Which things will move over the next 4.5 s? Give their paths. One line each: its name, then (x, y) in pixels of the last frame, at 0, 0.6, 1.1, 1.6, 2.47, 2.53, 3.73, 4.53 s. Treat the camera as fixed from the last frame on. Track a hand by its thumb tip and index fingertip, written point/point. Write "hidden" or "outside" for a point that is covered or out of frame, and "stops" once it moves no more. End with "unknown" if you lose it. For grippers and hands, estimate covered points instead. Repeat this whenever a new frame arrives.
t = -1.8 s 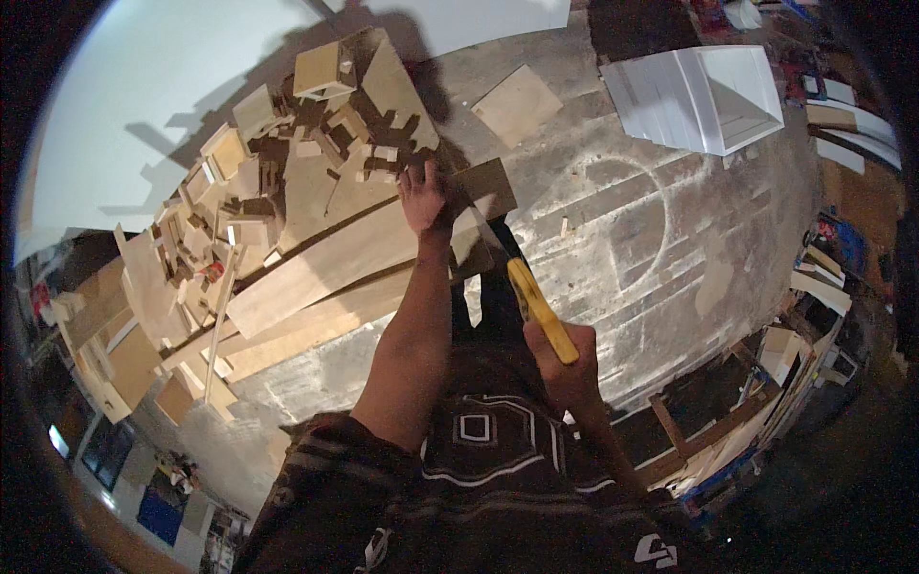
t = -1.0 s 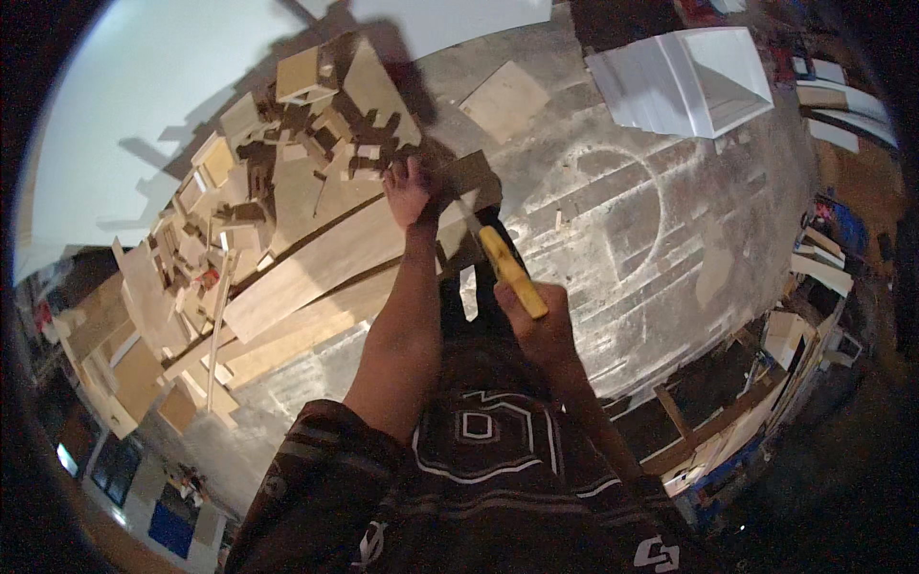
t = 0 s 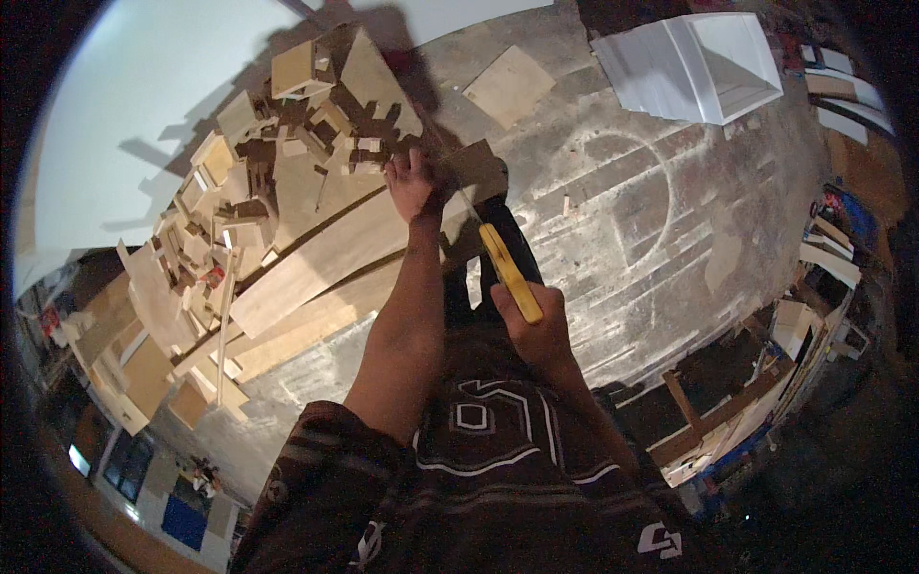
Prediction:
hand saw with yellow handle: (488, 237) (492, 248) (495, 251) (495, 253) (489, 245) (494, 254) (501, 252) (512, 253)
right hand: (501, 294)/(515, 319) (507, 300)/(518, 325) (502, 304)/(518, 330) (501, 308)/(511, 328) (503, 286)/(515, 311) (508, 303)/(521, 326) (510, 310)/(519, 330) (522, 306)/(535, 332)

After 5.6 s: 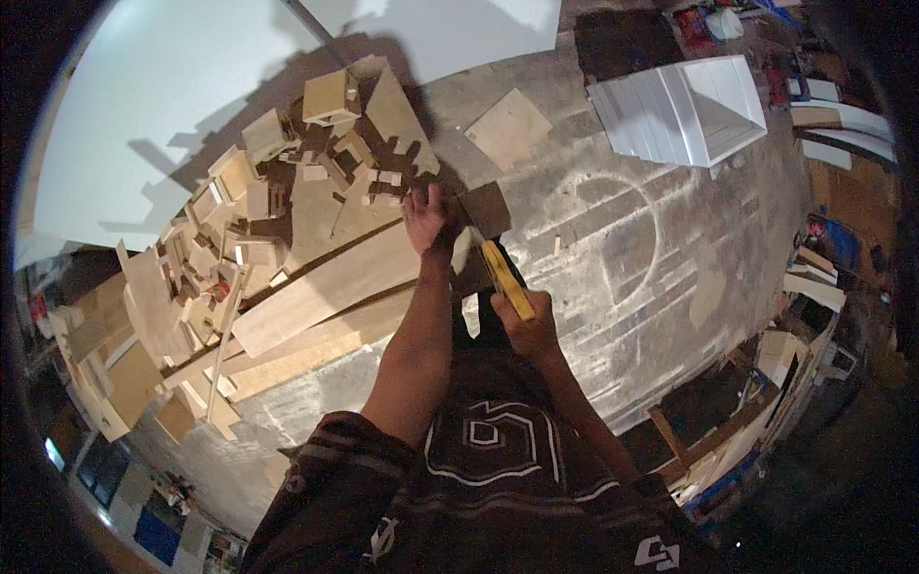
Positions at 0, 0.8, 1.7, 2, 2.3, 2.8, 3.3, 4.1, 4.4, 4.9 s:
hand saw with yellow handle: (490, 253) (488, 247) (492, 260) (488, 242) (486, 245) (497, 272) (497, 259) (499, 266) (478, 267) (498, 254)
right hand: (497, 299)/(507, 317) (496, 292)/(507, 308) (498, 303)/(507, 318) (496, 289)/(505, 304) (496, 293)/(504, 309) (500, 311)/(513, 329) (502, 302)/(515, 321) (497, 312)/(514, 329) (462, 325)/(482, 331) (493, 289)/(505, 307)

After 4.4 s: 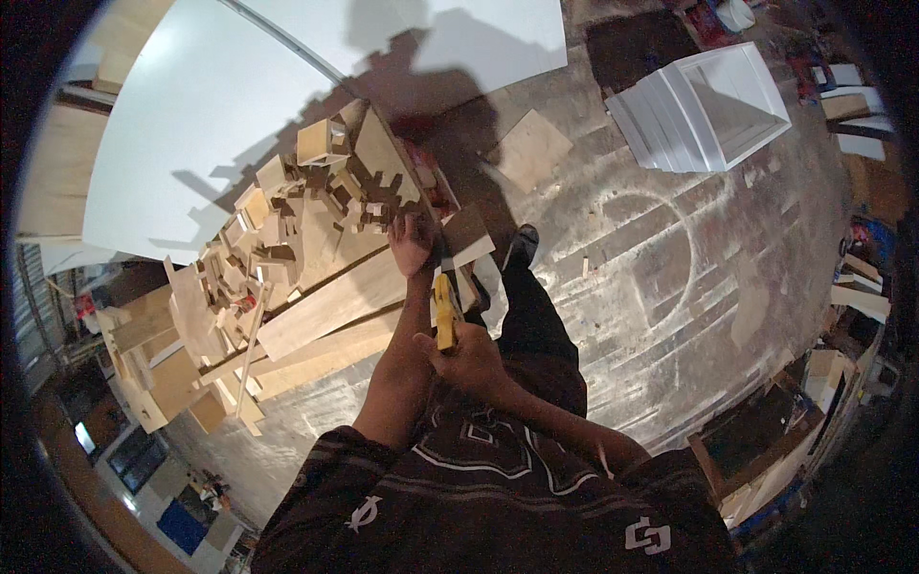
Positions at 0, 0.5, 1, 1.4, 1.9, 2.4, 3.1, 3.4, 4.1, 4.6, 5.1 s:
hand saw with yellow handle: (442, 287) (455, 275) (450, 262) (452, 274) (475, 303) (467, 276) (467, 285) (460, 275) (473, 293) (462, 278) (469, 280)
left hand: (430, 226)/(416, 215) (429, 224)/(417, 214) (448, 230)/(439, 216) (452, 231)/(439, 211) (451, 237)/(438, 220) (448, 237)/(439, 227) stops
right hand: (422, 339)/(447, 347) (449, 308)/(466, 325) (458, 258)/(482, 285) (483, 275)/(476, 307) (503, 336)/(509, 356) (490, 318)/(499, 336) (494, 323)/(499, 348) (482, 325)/(492, 341) (496, 330)/(501, 357) (487, 322)/(493, 348) (492, 326)/(495, 347)

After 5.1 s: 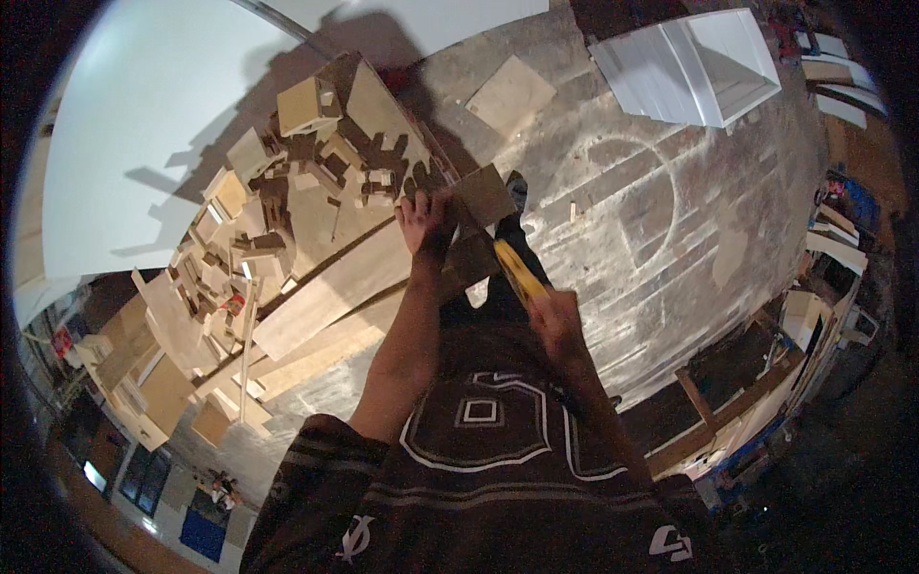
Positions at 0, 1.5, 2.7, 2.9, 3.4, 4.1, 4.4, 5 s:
hand saw with yellow handle: (503, 250) (501, 255) (599, 178) (531, 154) (507, 181) (519, 196) (529, 207) (589, 218)
small rectangular plywood piece: hidden hidden hidden (481, 194) (482, 195) (492, 200) (498, 204) (563, 206)
right hand: (536, 298)/(536, 318) (529, 296)/(536, 319) (610, 251)/(612, 249) (512, 175)/(518, 173) (495, 190)/(503, 197) (502, 203)/(509, 209) (507, 212)/(511, 217) (570, 220)/(577, 228)

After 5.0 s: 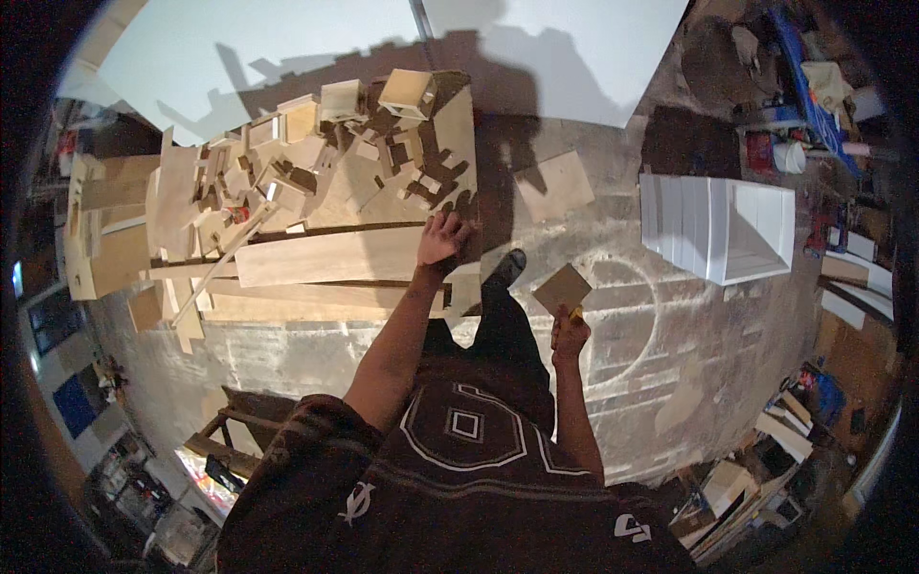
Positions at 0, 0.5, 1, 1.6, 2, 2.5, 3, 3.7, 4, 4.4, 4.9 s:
hand saw with yellow handle: (577, 311) (588, 250) (281, 240) (240, 270) (191, 288) (164, 292) (191, 285) (458, 291) (547, 241) (503, 226) (498, 245)
small rectangular plywood piece: (561, 290) (534, 283) (233, 344) (171, 339) (175, 336) (164, 348) (181, 348) (270, 329) (379, 290) (418, 276) (456, 246)
left hand: (469, 236)/(471, 226) (467, 299)/(477, 285) (231, 342)/(230, 330) (173, 325)/(178, 322) (174, 325)/(178, 321) (164, 333)/(169, 332) (178, 336)/(180, 331) (266, 308)/(267, 306) (363, 277)/(363, 275) (401, 270)/(400, 265) (436, 239)/(433, 233)
right hand: (560, 305)/(562, 315) (535, 301)/(551, 292) (310, 346)/(326, 329) (264, 295)/(277, 302) (201, 315)/(214, 313) (187, 337)/(188, 325) (213, 333)/(220, 326) (436, 383)/(458, 360) (523, 255)/(532, 261) (485, 247)/(497, 251) (486, 256)/(490, 257)

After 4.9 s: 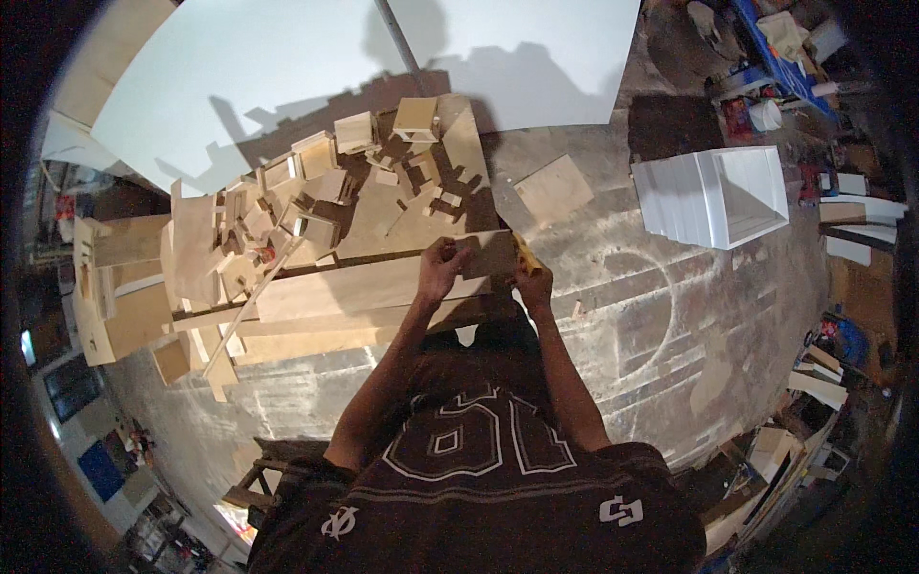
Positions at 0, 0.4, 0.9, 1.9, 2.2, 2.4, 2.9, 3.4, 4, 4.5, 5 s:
hand saw with yellow handle: (521, 250) (551, 243) (531, 250) (536, 234) (536, 230) (535, 224) (533, 233) stops
small rectangular plywood piece: (485, 254) (505, 238) (499, 233) (514, 222) (515, 217) (517, 211) (510, 226) (502, 230) stops
left hand: (466, 250)/(462, 246) (498, 234)/(489, 231) (493, 231)/(477, 226) (506, 199)/(505, 182) (508, 187)/(507, 173) (514, 185)/(513, 166) (498, 199)/(494, 178) (489, 201)/(482, 181) (492, 202)/(490, 181) stops
right hand: (512, 261)/(515, 262) (541, 249)/(540, 252) (511, 247)/(523, 251) (509, 245)/(524, 247) (511, 242)/(524, 243) (512, 239)/(525, 240) (506, 243)/(520, 244) (498, 252)/(514, 245) (503, 244)/(517, 247) (500, 242)/(520, 247) (495, 244)/(520, 250)

